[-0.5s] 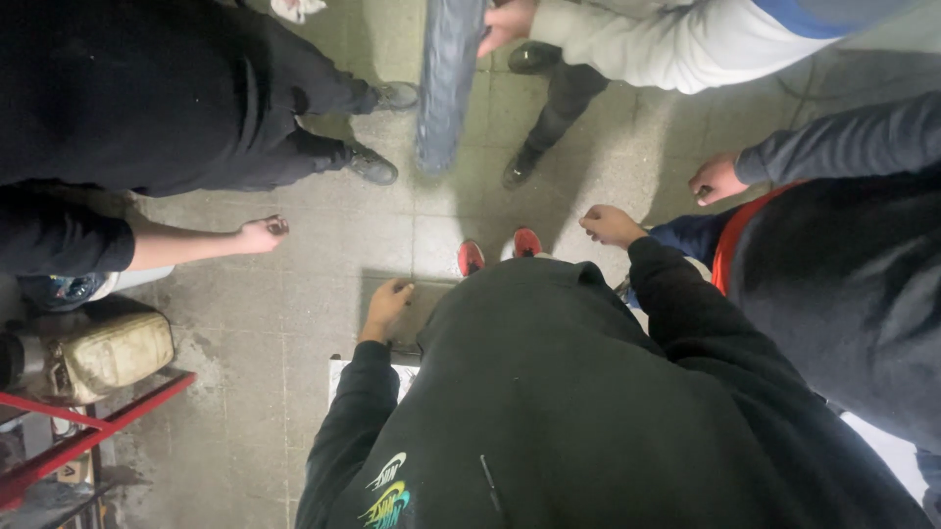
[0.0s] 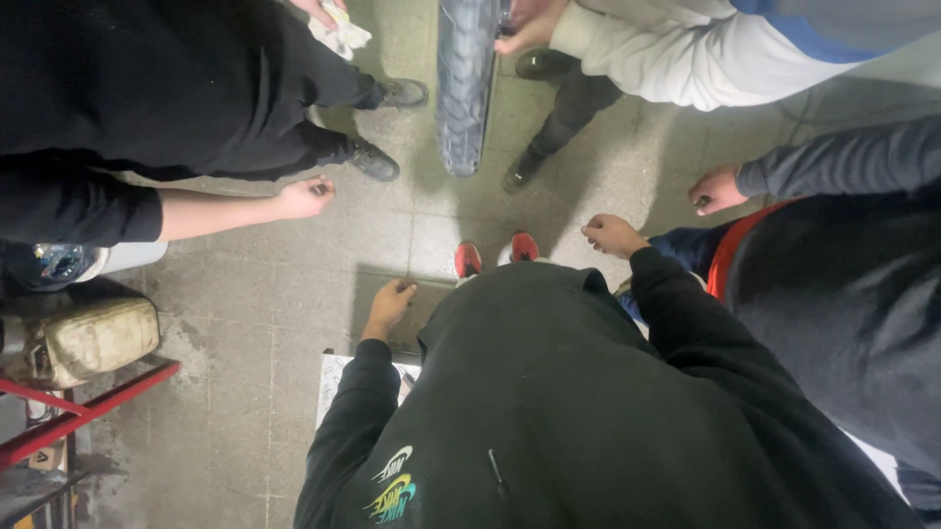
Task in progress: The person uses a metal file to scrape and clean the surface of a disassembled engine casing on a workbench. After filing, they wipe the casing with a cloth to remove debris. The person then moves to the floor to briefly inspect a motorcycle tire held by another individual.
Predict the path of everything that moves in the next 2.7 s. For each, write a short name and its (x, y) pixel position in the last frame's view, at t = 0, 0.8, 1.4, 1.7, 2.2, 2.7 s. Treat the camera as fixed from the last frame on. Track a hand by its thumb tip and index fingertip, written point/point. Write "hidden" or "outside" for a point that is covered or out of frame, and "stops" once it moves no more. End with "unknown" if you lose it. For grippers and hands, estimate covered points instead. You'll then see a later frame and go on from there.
left hand: (414, 285)/(412, 283) (424, 293)/(422, 291) (428, 300)/(428, 298) (432, 315)/(432, 317) (444, 316)/(444, 325) (457, 303)/(455, 308)
right hand: (583, 229)/(587, 235) (582, 217)/(587, 222) (578, 217)/(583, 219) (571, 225)/(580, 226) (594, 243)/(600, 245) (611, 238)/(618, 242)

